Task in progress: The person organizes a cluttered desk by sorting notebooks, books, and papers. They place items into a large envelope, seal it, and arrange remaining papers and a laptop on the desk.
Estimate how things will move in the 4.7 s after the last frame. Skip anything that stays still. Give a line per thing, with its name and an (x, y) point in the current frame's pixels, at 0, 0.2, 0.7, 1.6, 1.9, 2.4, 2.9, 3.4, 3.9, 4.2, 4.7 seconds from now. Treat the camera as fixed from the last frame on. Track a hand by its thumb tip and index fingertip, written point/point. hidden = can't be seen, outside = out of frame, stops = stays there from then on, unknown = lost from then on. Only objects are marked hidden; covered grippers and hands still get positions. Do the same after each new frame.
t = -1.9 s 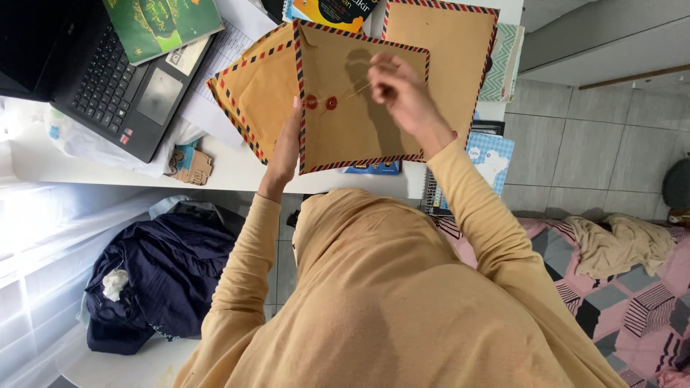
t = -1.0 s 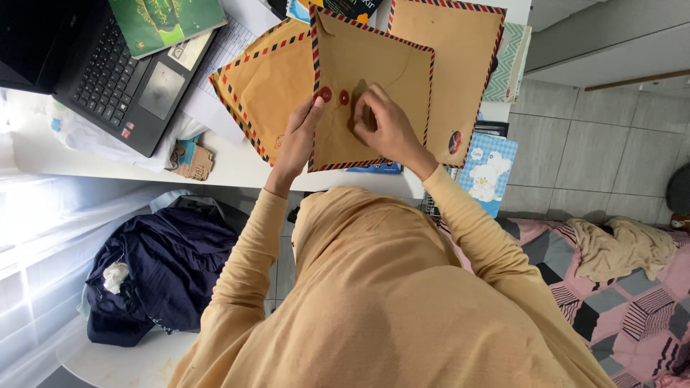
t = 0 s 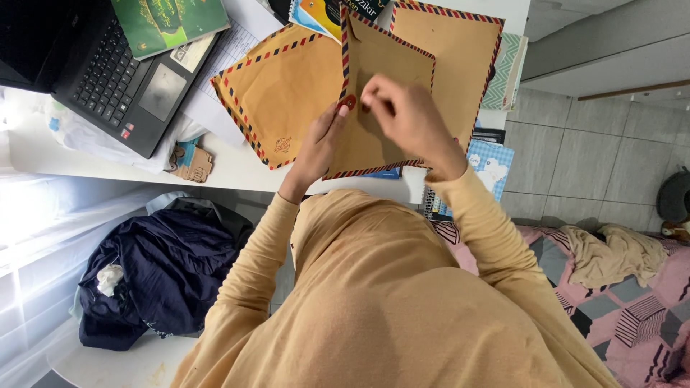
left hand: (347, 107)/(350, 108) (342, 109)/(337, 123) (332, 101)/(328, 101) (317, 101)/(322, 125) (321, 98)/(327, 101) (333, 96)/(319, 121) (332, 94)/(316, 120) (321, 95)/(317, 114) (322, 97)/(321, 102) stops
right hand: (368, 97)/(364, 100) (392, 78)/(391, 83) (372, 148)/(363, 150) (326, 88)/(328, 86) (337, 120)/(333, 115) (377, 88)/(376, 91) (378, 96)/(375, 96) (325, 95)/(324, 94) (375, 95)/(371, 94) (340, 64)/(343, 69) (352, 114)/(351, 116)

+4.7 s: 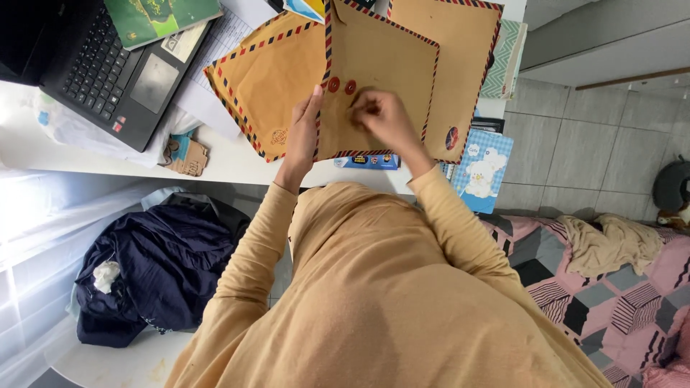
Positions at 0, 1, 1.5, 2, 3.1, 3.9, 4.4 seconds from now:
brown airmail envelope with string closure: (377, 84) (379, 90) (386, 85) (439, 61) (444, 67) (432, 56) (432, 56)
brown airmail envelope with red buttons: (275, 82) (275, 82) (275, 82) (275, 82) (275, 82) (294, 93) (218, 67)
left hand: (322, 87)/(319, 97) (329, 99)/(334, 102) (350, 86)/(335, 66) (366, 71)/(359, 57) (341, 124)/(338, 114) (280, 117)/(275, 130) (210, 98)/(210, 107)
right hand: (351, 110)/(350, 112) (361, 105)/(359, 104) (388, 143)/(403, 107) (474, 98)/(477, 93) (470, 105)/(469, 100) (339, 113)/(331, 112) (329, 107)/(322, 108)

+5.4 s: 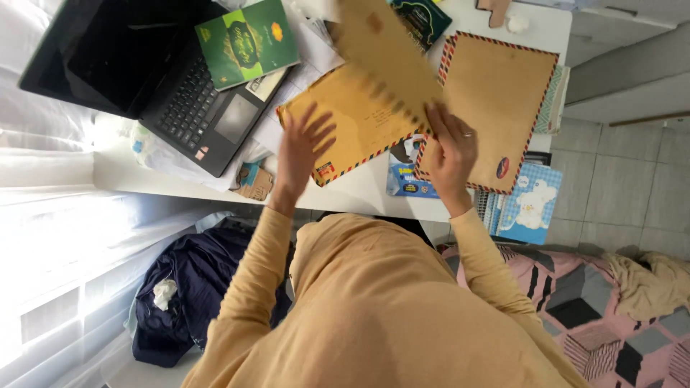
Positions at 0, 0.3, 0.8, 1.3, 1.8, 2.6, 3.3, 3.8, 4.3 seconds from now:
brown airmail envelope with red buttons: (390, 59) (431, 95) (494, 112) (542, 81) (617, 114) (598, 100) (532, 94) (507, 95) (499, 93)
left hand: (288, 110)/(313, 105) (345, 89)/(339, 65) (381, 70)/(381, 72) (412, 83)/(400, 24) (442, 102)/(425, 115) (446, 107)/(423, 119) (421, 96)/(406, 110) (412, 81)/(416, 90) (407, 85)/(412, 85)
right hand: (445, 130)/(427, 107) (473, 155)/(454, 139) (511, 170)/(493, 153) (496, 182)/(495, 147) (474, 62)/(467, 45) (465, 89)/(469, 79) (468, 100)/(467, 98) (444, 125)/(441, 122) (448, 113)/(449, 109)

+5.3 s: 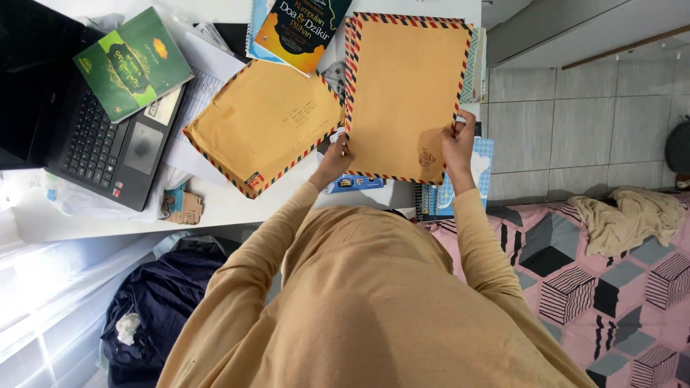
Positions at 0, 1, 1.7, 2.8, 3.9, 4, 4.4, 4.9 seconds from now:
worn yellow addressed airmail envelope: (263, 124) (269, 132) (253, 177) (240, 169) (266, 179) (264, 174) (291, 144) (358, 114)
left hand: (355, 156)/(349, 136) (236, 170)/(234, 169) (206, 212)/(208, 201) (194, 168)/(198, 160) (204, 155)/(202, 151) (217, 147)/(216, 145) (273, 139)/(269, 130) (297, 79)/(300, 72)
right hand: (443, 128)/(455, 112) (300, 173)/(285, 152) (226, 143)/(229, 146) (263, 171)/(263, 168) (284, 168)/(270, 143) (277, 174)/(266, 124) (302, 143)/(308, 152) (399, 130)/(441, 140)

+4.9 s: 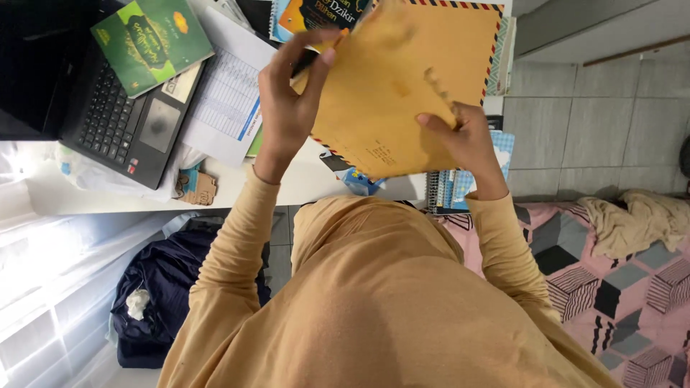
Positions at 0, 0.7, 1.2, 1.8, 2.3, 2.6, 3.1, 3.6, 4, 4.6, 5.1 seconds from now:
worn yellow addressed airmail envelope: (379, 97) (433, 73) (420, 79) (413, 94) (406, 83) (375, 87) (306, 26) outside outside stops
white sheet with printed table: (229, 95) (229, 95) (229, 95) (229, 95) (229, 95) (229, 95) (229, 95) (229, 95) (224, 82) (232, 86) (309, 54)
left hand: (329, 51)/(332, 45) (376, 123)/(369, 103) (386, 122)/(356, 106) (398, 118)/(380, 118) (382, 115)/(364, 104) (347, 113)/(334, 107) (237, 77)/(260, 79) (201, 57)/(237, 55) (240, 101)/(253, 104) (234, 110)/(248, 125) (207, 115)/(201, 104)
right hand: (421, 115)/(464, 127) (463, 95)/(473, 78) (437, 100)/(467, 89) (433, 109)/(445, 99) (429, 118)/(435, 108) (404, 115)/(417, 100) (345, 66)/(353, 64) outside (247, 13)/(251, 12) (284, 74)/(285, 70) (372, 50)/(372, 41)

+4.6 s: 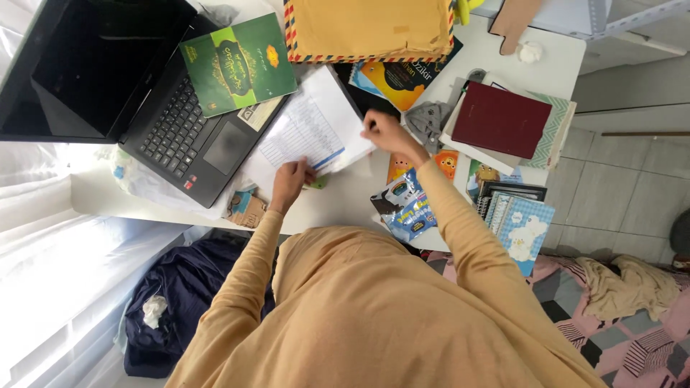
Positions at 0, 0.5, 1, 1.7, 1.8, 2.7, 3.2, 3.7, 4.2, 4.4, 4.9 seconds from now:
white sheet with printed table: (305, 131) (399, 125) (402, 23) (373, 14) (373, 14) (373, 14) (373, 14) hidden hidden hidden hidden
translucent plastic folder: hidden (305, 128) (305, 128) (287, 131) (289, 124) (323, 153) (358, 165) (348, 177) (290, 150) (263, 140) (263, 150)
bundle of papers with plastic sleeve: hidden (321, 172) (321, 172) (299, 139) (299, 130) (356, 202) (407, 212) (394, 226) (389, 202) (383, 192) (381, 184)
left hand: (306, 157)/(315, 172) (286, 167)/(282, 155) (319, 160)/(310, 137) (242, 167)/(233, 139) (242, 168)/(231, 137) (237, 168)/(223, 132) (299, 188)/(278, 171) (307, 200)/(288, 192) (255, 200)/(255, 189) (255, 200)/(255, 193) (326, 218)/(323, 209)
right hand: (363, 132)/(365, 129) (469, 140)/(467, 129) (464, 60)/(463, 59) (333, 93)/(343, 93) (325, 86)/(334, 96) (384, 159)/(395, 163) (433, 176)/(450, 159) (422, 193)/(426, 187) (435, 195)/(440, 182) (406, 209)/(411, 188) (385, 190)/(418, 157)

